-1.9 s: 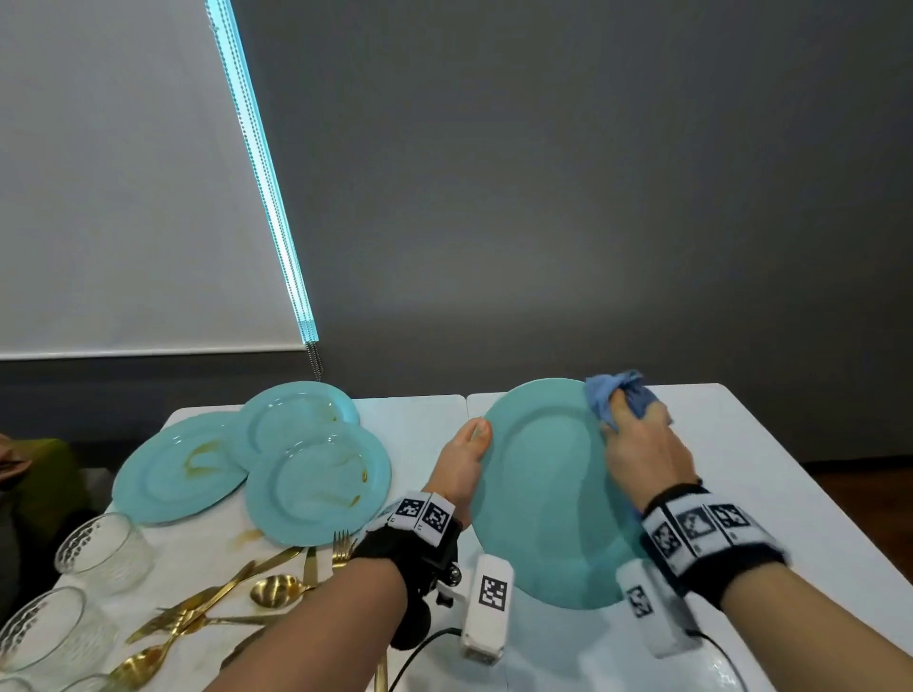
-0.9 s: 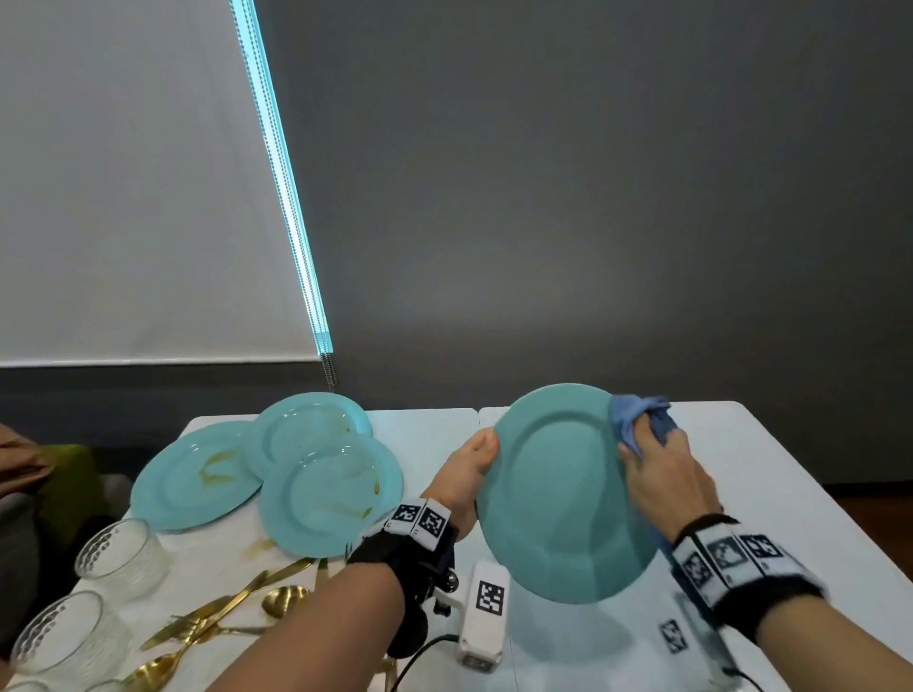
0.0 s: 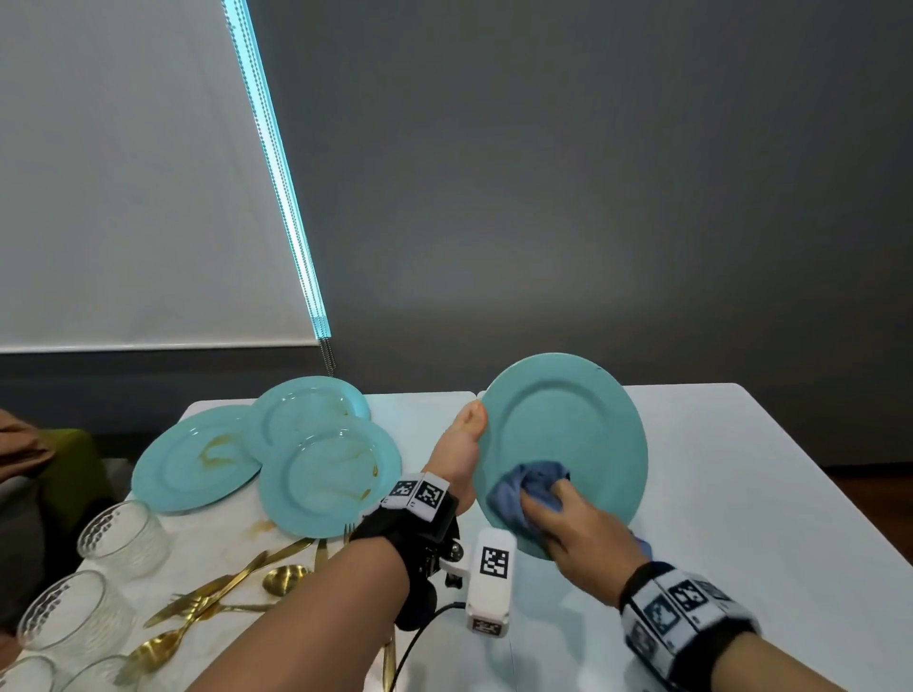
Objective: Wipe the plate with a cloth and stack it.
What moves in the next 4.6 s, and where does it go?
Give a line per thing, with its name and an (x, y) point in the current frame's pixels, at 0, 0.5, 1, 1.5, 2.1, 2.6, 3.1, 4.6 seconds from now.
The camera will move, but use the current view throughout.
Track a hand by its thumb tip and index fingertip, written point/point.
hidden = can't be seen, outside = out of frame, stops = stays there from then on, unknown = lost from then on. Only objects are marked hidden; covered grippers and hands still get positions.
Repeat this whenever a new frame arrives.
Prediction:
blue cloth: (525, 492) (563, 423) (617, 434) (558, 540) (574, 543) (524, 616) (634, 554) (541, 515)
teal plate: (561, 454) (594, 487) (550, 496) (521, 495) (514, 527) (539, 574) (553, 648) (580, 662)
left hand: (484, 406)/(510, 409) (513, 426)/(540, 433) (478, 431)/(497, 439) (454, 437)/(473, 444) (445, 467)/(473, 470) (469, 501)/(500, 519) (487, 558)/(497, 571) (374, 500)/(360, 491)
right hand: (544, 550)/(516, 510) (544, 451)/(543, 407) (626, 459)/(608, 417) (600, 608)/(554, 560) (597, 568)/(550, 540) (542, 642)/(511, 629) (638, 578)/(619, 540) (537, 538)/(537, 496)

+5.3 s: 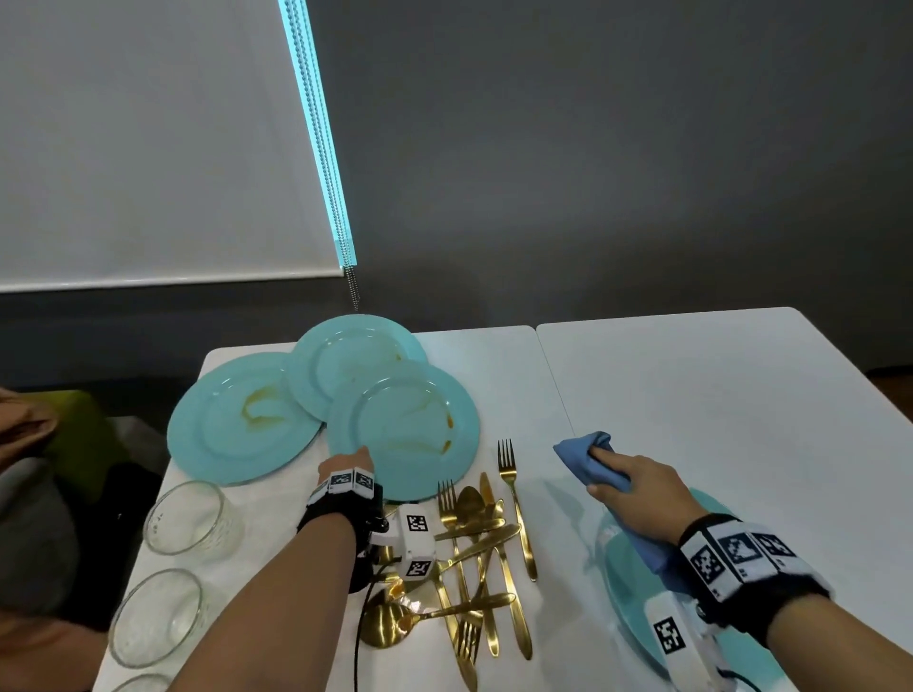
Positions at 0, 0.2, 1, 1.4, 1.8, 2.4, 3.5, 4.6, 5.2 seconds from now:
blue cloth: (591, 459) (592, 461) (609, 386) (718, 416) (776, 427) (841, 375) (760, 422) (782, 390) (699, 452)
teal plate: (404, 429) (404, 424) (524, 395) (647, 442) (720, 470) (790, 488) (735, 496) (725, 495) (747, 499)
left hand: (363, 460)/(355, 454) (356, 444)/(348, 441) (429, 366)/(435, 366) (555, 386)/(579, 396) (642, 392)/(665, 407) (723, 393)/(739, 395) (654, 411)/(682, 432) (655, 427)/(676, 447) (662, 417)/(696, 441)
right hand: (587, 481)/(582, 444) (588, 484)/(586, 445) (607, 407)/(598, 374) (736, 443)/(703, 408) (795, 463)/(757, 426) (809, 409)/(810, 354) (761, 456)/(733, 408) (753, 426)/(757, 375) (680, 489)/(657, 437)

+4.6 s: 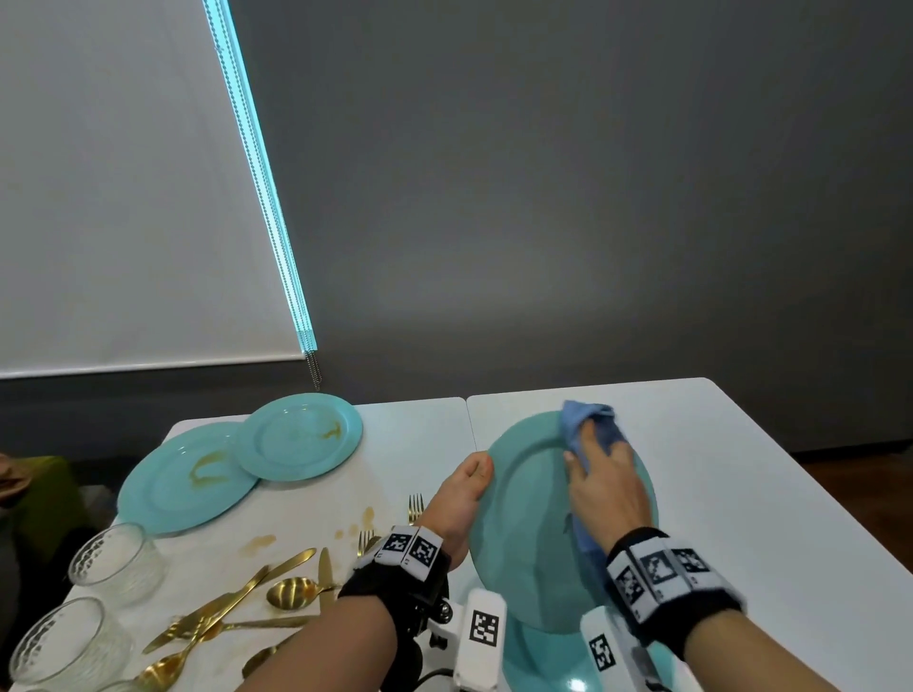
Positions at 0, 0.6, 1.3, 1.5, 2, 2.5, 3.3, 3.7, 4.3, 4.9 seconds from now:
blue cloth: (591, 425) (526, 479) (586, 485) (569, 594) (564, 613) (682, 551) (580, 528) (462, 461) (449, 458) (447, 474)
teal plate: (561, 521) (587, 528) (600, 541) (562, 526) (572, 553) (569, 623) (582, 662) stops
teal plate: (297, 437) (297, 437) (297, 437) (297, 437) (297, 437) (297, 437) (297, 437) (297, 437) (296, 422) (442, 436)
left hand: (489, 458)/(505, 474) (498, 451)/(534, 473) (533, 476)/(544, 480) (495, 469)/(506, 472) (508, 484)/(521, 490) (503, 558)/(501, 564) (487, 550)/(471, 543) (309, 486)/(305, 479) (288, 442)/(279, 438) (362, 418)/(377, 417)
right hand: (569, 456)/(575, 414) (509, 510)/(494, 468) (585, 526)/(559, 486) (600, 648)/(556, 591) outside/(560, 635) (693, 584)/(664, 539) (579, 545)/(568, 514) (449, 488)/(456, 451) (449, 479)/(454, 449) (444, 479)/(441, 477)

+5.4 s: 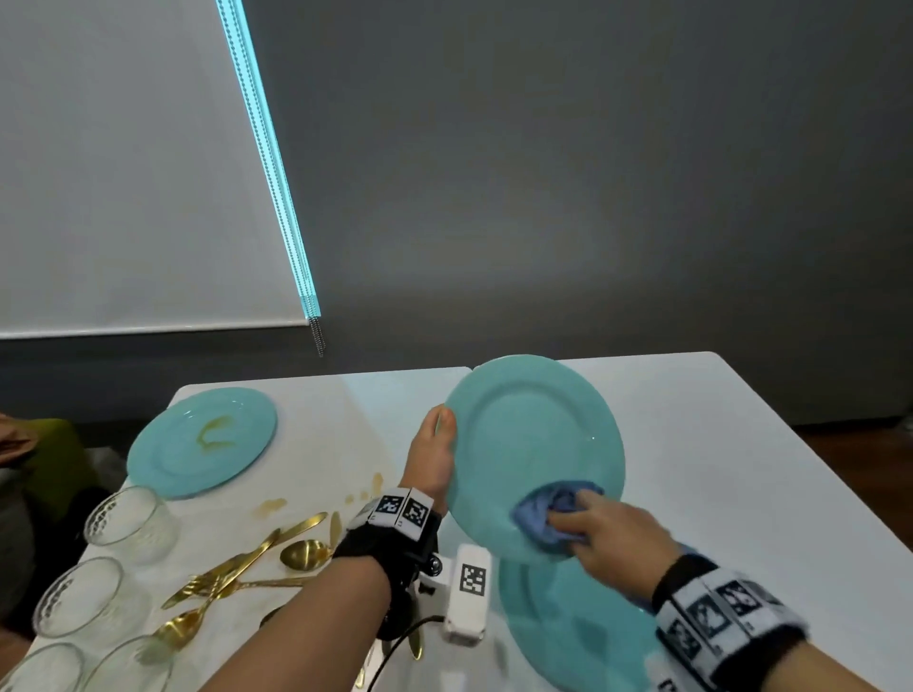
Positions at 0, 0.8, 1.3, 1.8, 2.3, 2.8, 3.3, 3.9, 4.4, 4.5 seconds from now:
blue cloth: (553, 514) (555, 504) (558, 528) (551, 522) (525, 488) (596, 397) (534, 413) (624, 486) (540, 571) (590, 563)
teal plate: (535, 458) (568, 476) (576, 477) (559, 464) (570, 477) (587, 493) (569, 483) (557, 487) (562, 513) (551, 513)
left hand: (453, 403)/(471, 412) (496, 408)/(515, 420) (512, 405)/(528, 416) (493, 397)/(509, 407) (501, 402)/(521, 408) (518, 411)/(536, 420) (498, 410)/(518, 421) (471, 425)/(498, 432) (480, 437)/(504, 453) (470, 441)/(494, 452)
right hand: (566, 533)/(538, 518) (564, 542)/(535, 513) (575, 567)/(540, 542) (566, 547)/(532, 522) (534, 517)/(505, 500) (572, 428)/(575, 381) (518, 449)/(520, 395) (651, 512)/(607, 495) (563, 599)/(527, 583) (618, 581)/(577, 573)

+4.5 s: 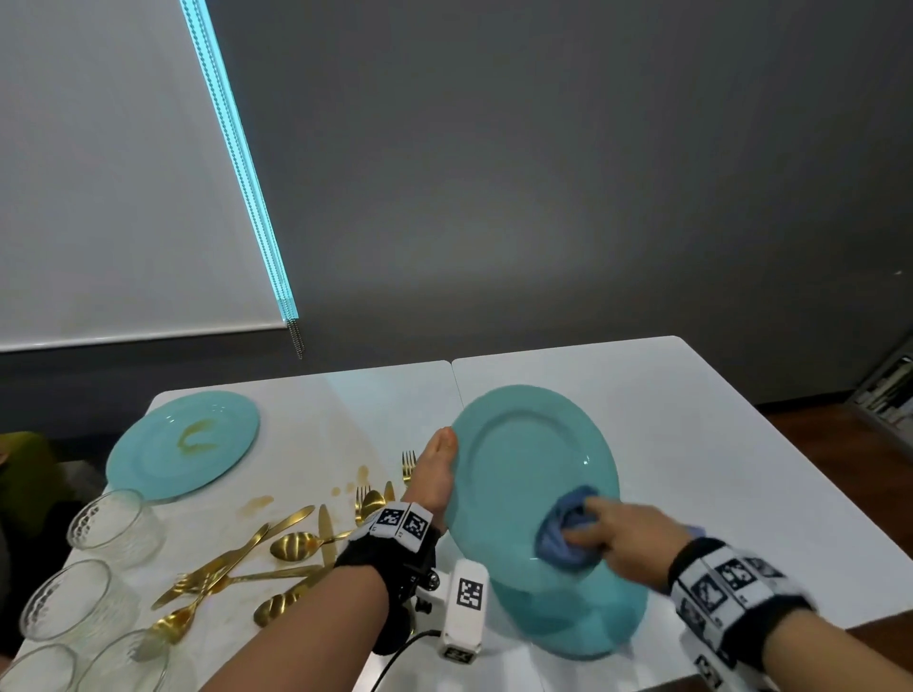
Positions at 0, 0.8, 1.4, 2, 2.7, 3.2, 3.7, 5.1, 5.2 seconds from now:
blue cloth: (568, 528) (609, 474) (604, 495) (429, 430) (438, 425) (488, 391) (575, 397) (633, 423) (591, 425)
teal plate: (531, 488) (565, 570) (573, 597) stops
teal plate: (183, 445) (183, 445) (183, 445) (183, 445) (207, 410) (394, 384) (532, 444) (584, 483) (598, 488)
left hand: (451, 422)/(474, 432) (494, 508)/(512, 521) (519, 522)/(486, 512) (261, 466)/(249, 458) (227, 418)/(217, 425) (326, 375)/(342, 373) (452, 391)/(471, 395) (507, 404)/(526, 406) (523, 406)/(543, 411)
right hand: (593, 541)/(557, 538) (619, 499)/(594, 469) (607, 517)/(588, 487) (432, 445)/(424, 428) (438, 440)/(431, 421) (484, 408)/(476, 388) (577, 426)/(559, 390) (634, 447)/(601, 418) (578, 453)/(560, 419)

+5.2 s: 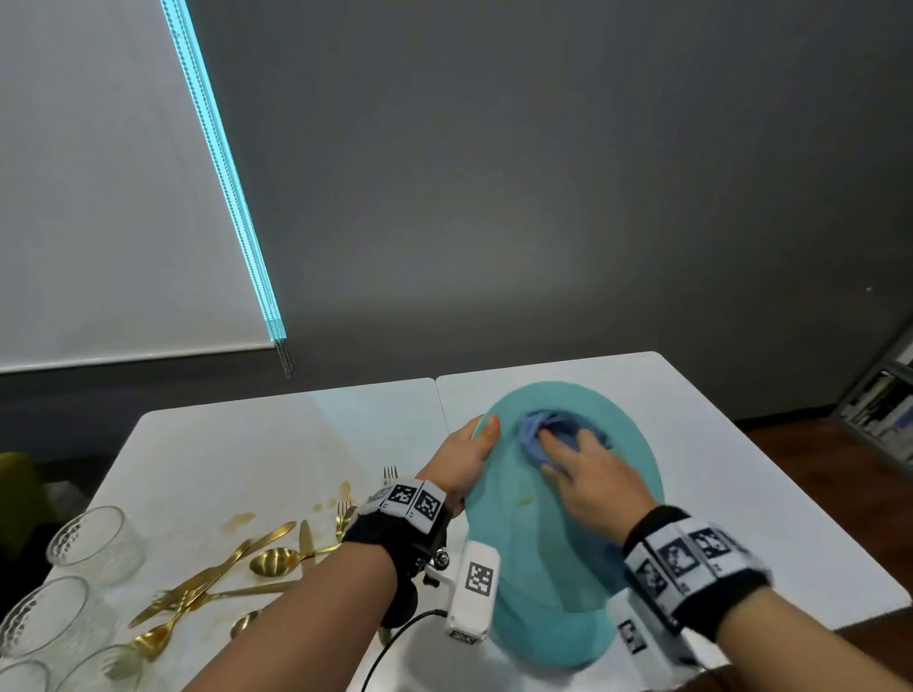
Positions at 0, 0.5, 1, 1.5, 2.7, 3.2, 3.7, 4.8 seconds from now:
blue cloth: (556, 434) (640, 421) (650, 422) (518, 471) (620, 462) (631, 396) (534, 530) (605, 463)
teal plate: (564, 495) (568, 501) (561, 492) (572, 480) (543, 473) (568, 484) (568, 471) (567, 543)
left hand: (493, 417)/(513, 422) (499, 419)/(518, 423) (505, 418)/(523, 420) (496, 408)/(540, 455) (469, 409)/(494, 419) (508, 423)/(534, 426) (484, 419)/(519, 425) (497, 477)/(519, 481)
right hand: (544, 460)/(529, 429) (643, 451)/(622, 413) (640, 451)/(641, 412) (516, 510)/(488, 464) (639, 488)/(596, 454) (628, 425)/(622, 381) (550, 552)/(515, 544) (602, 490)/(586, 452)

